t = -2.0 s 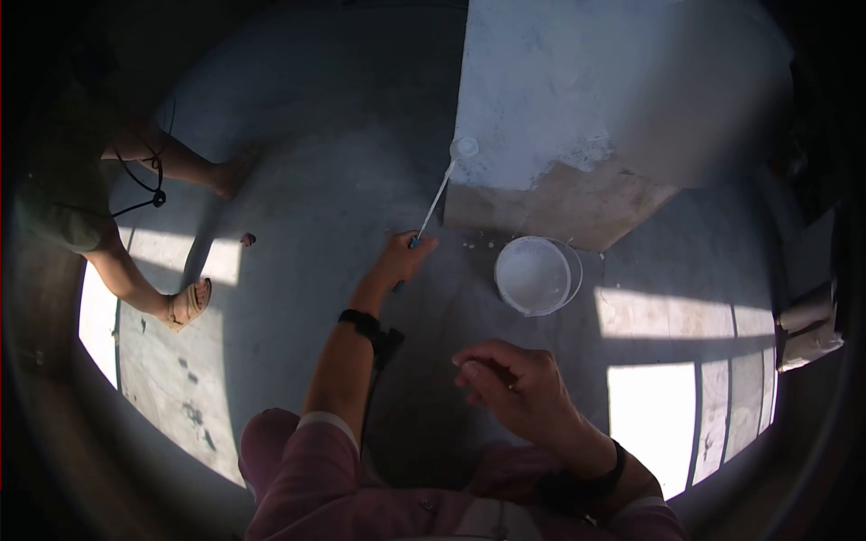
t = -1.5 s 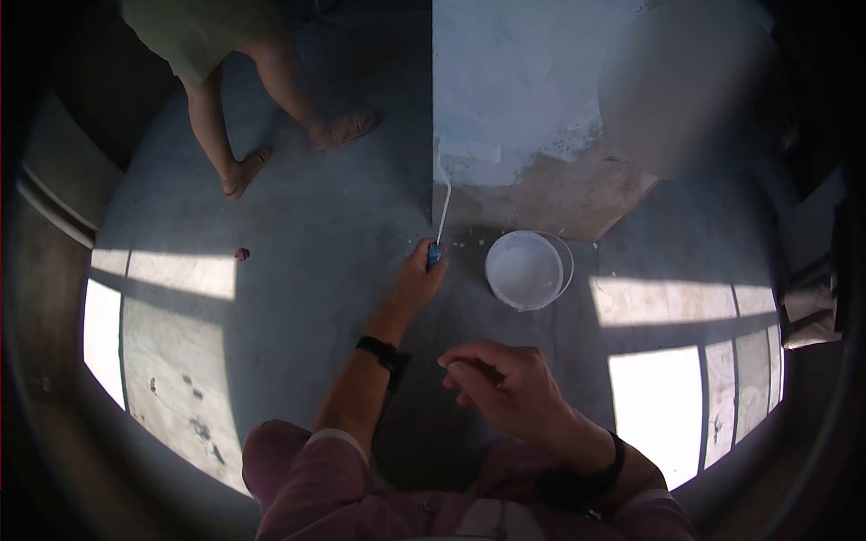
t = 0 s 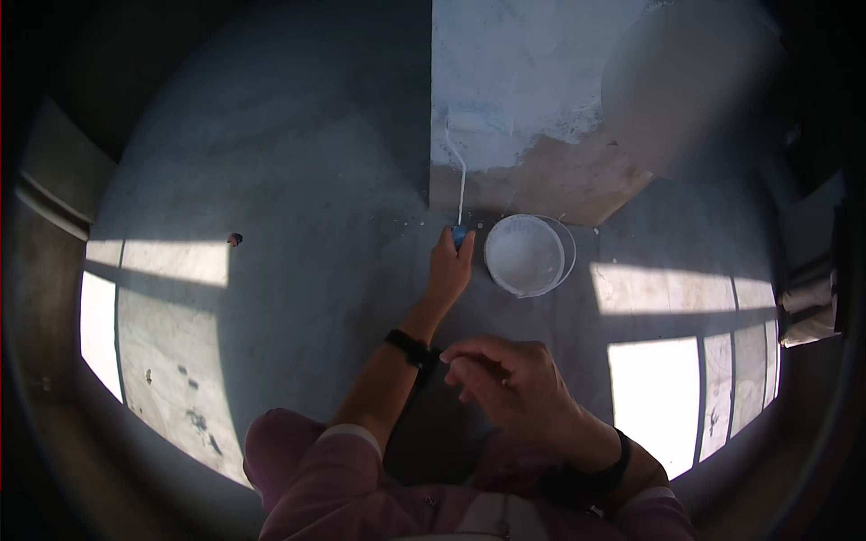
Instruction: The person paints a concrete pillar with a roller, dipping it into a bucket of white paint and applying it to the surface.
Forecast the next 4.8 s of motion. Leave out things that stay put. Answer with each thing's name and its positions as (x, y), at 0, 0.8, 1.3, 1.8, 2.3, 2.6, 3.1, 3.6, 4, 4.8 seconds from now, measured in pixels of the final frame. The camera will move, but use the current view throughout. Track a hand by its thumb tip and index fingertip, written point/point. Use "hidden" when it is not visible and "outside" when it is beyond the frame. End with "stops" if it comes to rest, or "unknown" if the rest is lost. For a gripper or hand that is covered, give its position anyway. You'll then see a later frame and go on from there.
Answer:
paint roller with blue handle: (463, 173) (453, 215) (460, 171) (446, 218) (454, 183) (451, 217) (499, 256) (506, 268) (499, 273) (507, 266)
left hand: (471, 236)/(459, 244) (463, 261)/(453, 272) (471, 232)/(457, 239) (455, 263)/(448, 275) (463, 246)/(454, 256) (456, 264)/(446, 273) (468, 290)/(452, 286) (487, 288)/(473, 293) (476, 284)/(466, 299) (458, 295)/(466, 312)
right hand: (459, 367)/(454, 357) (461, 368)/(453, 359) (459, 370)/(451, 361) (456, 367)/(448, 358) (456, 364)/(450, 356) (462, 363)/(455, 357) (462, 376)/(457, 369) (468, 381)/(469, 377) (468, 381)/(467, 380) (457, 379)/(457, 370)

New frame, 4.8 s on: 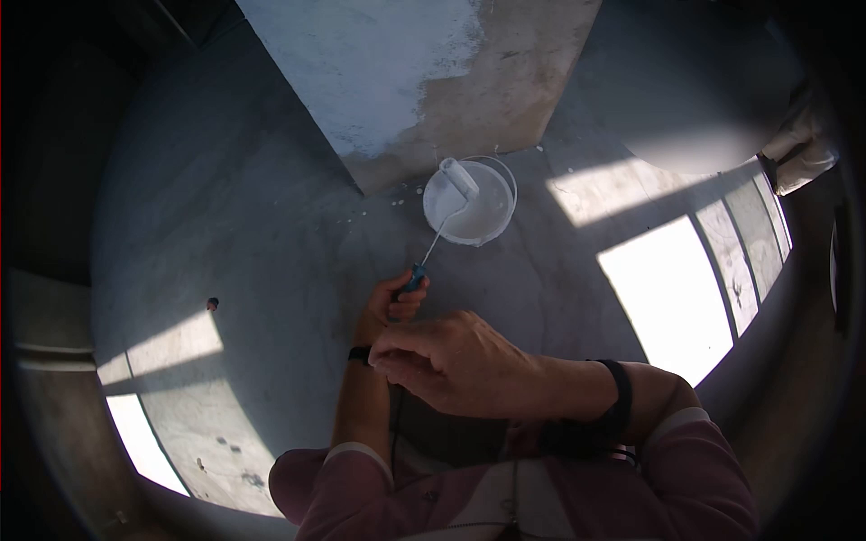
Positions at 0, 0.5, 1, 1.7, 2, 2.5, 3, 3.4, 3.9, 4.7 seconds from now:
paint roller with blue handle: (445, 222) (451, 231) (451, 231) (401, 151) (399, 181) (389, 172) (376, 158) (377, 186) (377, 146) (352, 183)
left hand: (409, 270)/(423, 283) (417, 275)/(425, 287) (427, 284)/(426, 286) (421, 212)/(418, 218) (421, 232)/(417, 238) (413, 223)/(410, 231) (405, 216)/(405, 226) (403, 235)/(402, 244) (405, 207)/(400, 215) (384, 235)/(382, 241)
right hand: (386, 366)/(386, 356) (390, 363)/(392, 357) (387, 360)/(387, 351) (403, 356)/(401, 350) (409, 354)/(407, 350) (407, 350)/(407, 347) (401, 354)/(400, 348) (400, 354)/(399, 350) (398, 352)/(397, 348) (393, 357)/(392, 353)

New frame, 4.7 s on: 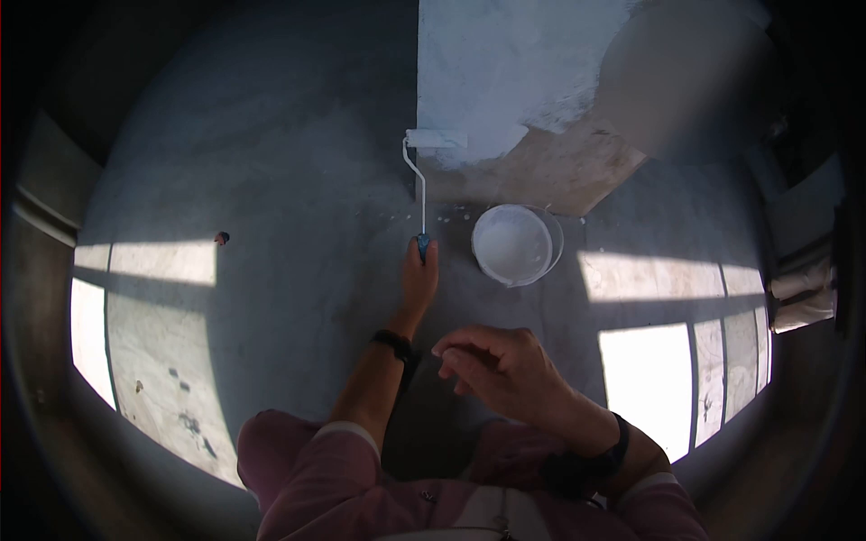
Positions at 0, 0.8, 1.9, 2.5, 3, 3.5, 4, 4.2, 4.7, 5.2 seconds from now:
paint roller with blue handle: (424, 184) (425, 163) (406, 175) (397, 173) (389, 176) (387, 182) (390, 194) (397, 178) (396, 185) (402, 189)
left hand: (434, 243)/(427, 248) (435, 227)/(431, 236) (416, 234)/(412, 242) (402, 234)/(395, 234) (388, 234)/(381, 235) (389, 235)/(383, 239) (395, 244)/(387, 248) (400, 237)/(393, 244) (404, 239)/(398, 246) (413, 242)/(408, 248)

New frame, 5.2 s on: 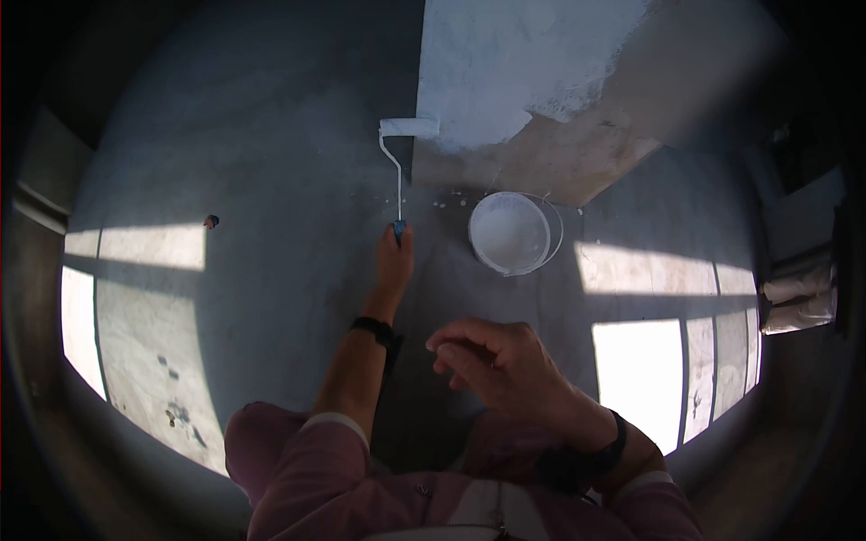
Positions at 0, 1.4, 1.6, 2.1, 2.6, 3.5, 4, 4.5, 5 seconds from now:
paint roller with blue handle: (399, 172) (413, 188) (415, 181) (405, 189) (407, 182) (411, 189) (421, 184) (426, 175) (442, 143)
left hand: (408, 227)/(403, 233) (422, 237)/(418, 242) (425, 239)/(420, 246) (418, 238)/(413, 246) (421, 237)/(417, 247) (423, 241)/(417, 248) (431, 241)/(426, 247) (437, 232)/(431, 239) (443, 197)/(437, 206)

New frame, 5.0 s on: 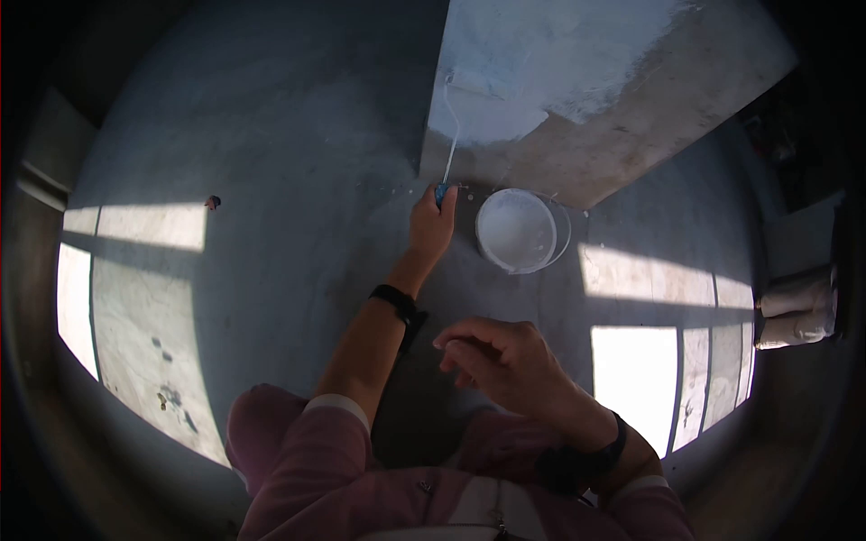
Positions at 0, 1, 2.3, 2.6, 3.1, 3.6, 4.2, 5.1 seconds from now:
paint roller with blue handle: (456, 135) (440, 179) (446, 115) (452, 88) (440, 92) (433, 74) stops
left hand: (454, 190)/(446, 199) (441, 223)/(433, 232) (454, 180)/(445, 187) (456, 164)/(447, 175) (454, 167)/(445, 181) (448, 152)/(439, 165) (451, 145)/(439, 161) (453, 144)/(442, 158)

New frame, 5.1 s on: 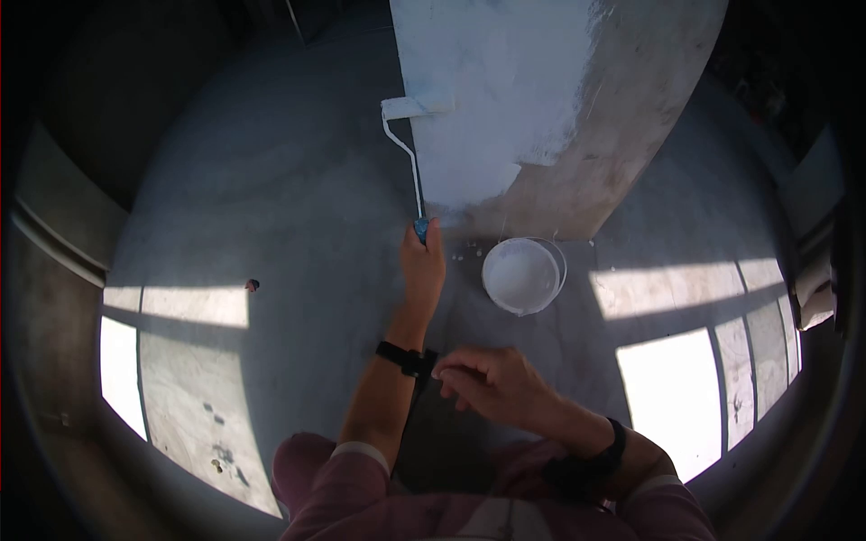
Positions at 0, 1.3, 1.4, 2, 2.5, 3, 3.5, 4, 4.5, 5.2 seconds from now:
paint roller with blue handle: (413, 161) (419, 182) (420, 196) (430, 210) (435, 94) (437, 227) (471, 9) (439, 201) (443, 127) (432, 218)
left hand: (434, 217)/(431, 229) (438, 242)/(434, 254) (438, 248)/(433, 259) (443, 259)/(439, 269) (447, 167)/(441, 187) (445, 272)/(439, 284) (474, 86)/(460, 117) (447, 252)/(438, 272) (447, 194)/(438, 220) (435, 265)/(431, 279)
right hand: (447, 373)/(441, 375) (443, 378)/(439, 380) (443, 376)/(439, 378) (444, 376)/(439, 378) (439, 374)/(435, 376) (442, 372)/(436, 371) (478, 320)/(454, 333) (505, 308)/(483, 329) (488, 311)/(471, 328) (449, 336)/(438, 356)

